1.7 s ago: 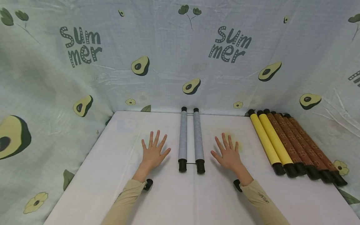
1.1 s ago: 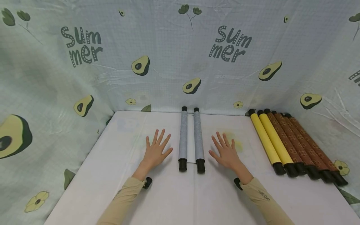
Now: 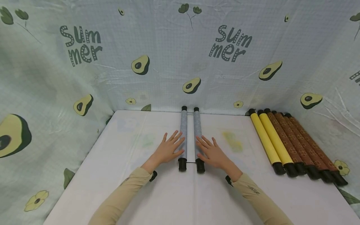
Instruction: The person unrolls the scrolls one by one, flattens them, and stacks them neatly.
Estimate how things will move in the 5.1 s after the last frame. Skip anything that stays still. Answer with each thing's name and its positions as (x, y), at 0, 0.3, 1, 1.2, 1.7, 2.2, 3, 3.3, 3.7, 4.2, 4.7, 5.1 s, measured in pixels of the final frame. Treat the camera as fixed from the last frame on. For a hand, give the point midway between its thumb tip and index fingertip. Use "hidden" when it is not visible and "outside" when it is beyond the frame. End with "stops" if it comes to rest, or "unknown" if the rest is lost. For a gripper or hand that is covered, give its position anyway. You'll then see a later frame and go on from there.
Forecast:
left hand: (182, 144) (184, 145) (185, 151) (185, 151) (186, 154) (184, 154) (182, 154) (179, 155) (179, 155) (178, 155) (174, 156) (172, 156)
right hand: (194, 148) (192, 150) (191, 153) (191, 154) (192, 155) (194, 156) (197, 156) (198, 156) (198, 157) (199, 158) (202, 159) (203, 158)

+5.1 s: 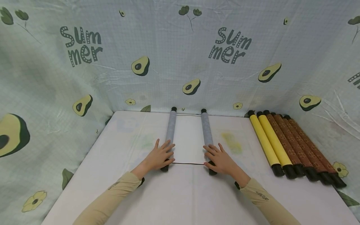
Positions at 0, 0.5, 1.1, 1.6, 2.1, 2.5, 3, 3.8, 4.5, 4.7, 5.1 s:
left hand: (171, 157) (169, 157) (166, 160) (165, 158) (161, 161) (160, 160) (158, 161) (153, 160) (149, 162) stops
right hand: (202, 160) (204, 160) (206, 161) (208, 160) (209, 161) (210, 161) (213, 162) (216, 163) (219, 165) stops

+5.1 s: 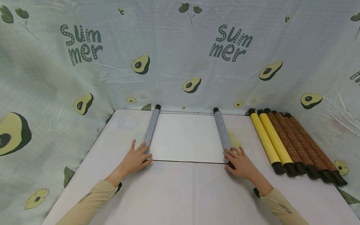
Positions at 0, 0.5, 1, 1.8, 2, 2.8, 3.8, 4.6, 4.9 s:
left hand: (149, 158) (144, 159) (142, 159) (139, 157) stops
right hand: (222, 162) (224, 163) (225, 163) (228, 163) (228, 162) (231, 161) (242, 163) (245, 163) (244, 163)

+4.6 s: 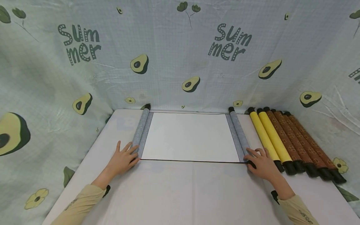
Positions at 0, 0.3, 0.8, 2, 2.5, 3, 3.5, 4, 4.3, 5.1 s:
left hand: (136, 158) (136, 157) (136, 157) (148, 157) (157, 156) (165, 157) stops
right hand: (244, 162) (244, 162) (242, 162) (256, 153) (262, 148) (263, 147) stops

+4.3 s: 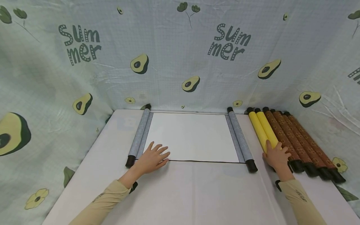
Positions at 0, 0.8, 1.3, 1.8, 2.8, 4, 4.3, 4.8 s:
yellow scroll with black ends: (267, 137) (268, 138) (267, 137) (262, 134) (230, 133) (200, 143) stops
left hand: (167, 156) (166, 159) (164, 159) (164, 159) (163, 160) (167, 160) (172, 160) (179, 159)
right hand: (263, 147) (264, 148) (263, 145) (260, 144) (232, 147) (203, 157) (200, 160) (201, 162)

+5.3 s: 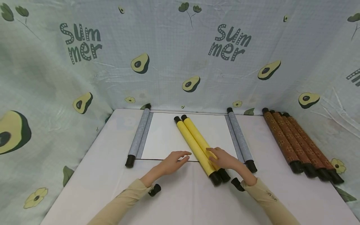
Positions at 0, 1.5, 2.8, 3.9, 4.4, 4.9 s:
left hand: (188, 155) (184, 144) (187, 144) (189, 143) (188, 140) (188, 138)
right hand: (205, 153) (204, 138) (199, 145) (199, 142) (202, 142) (204, 142)

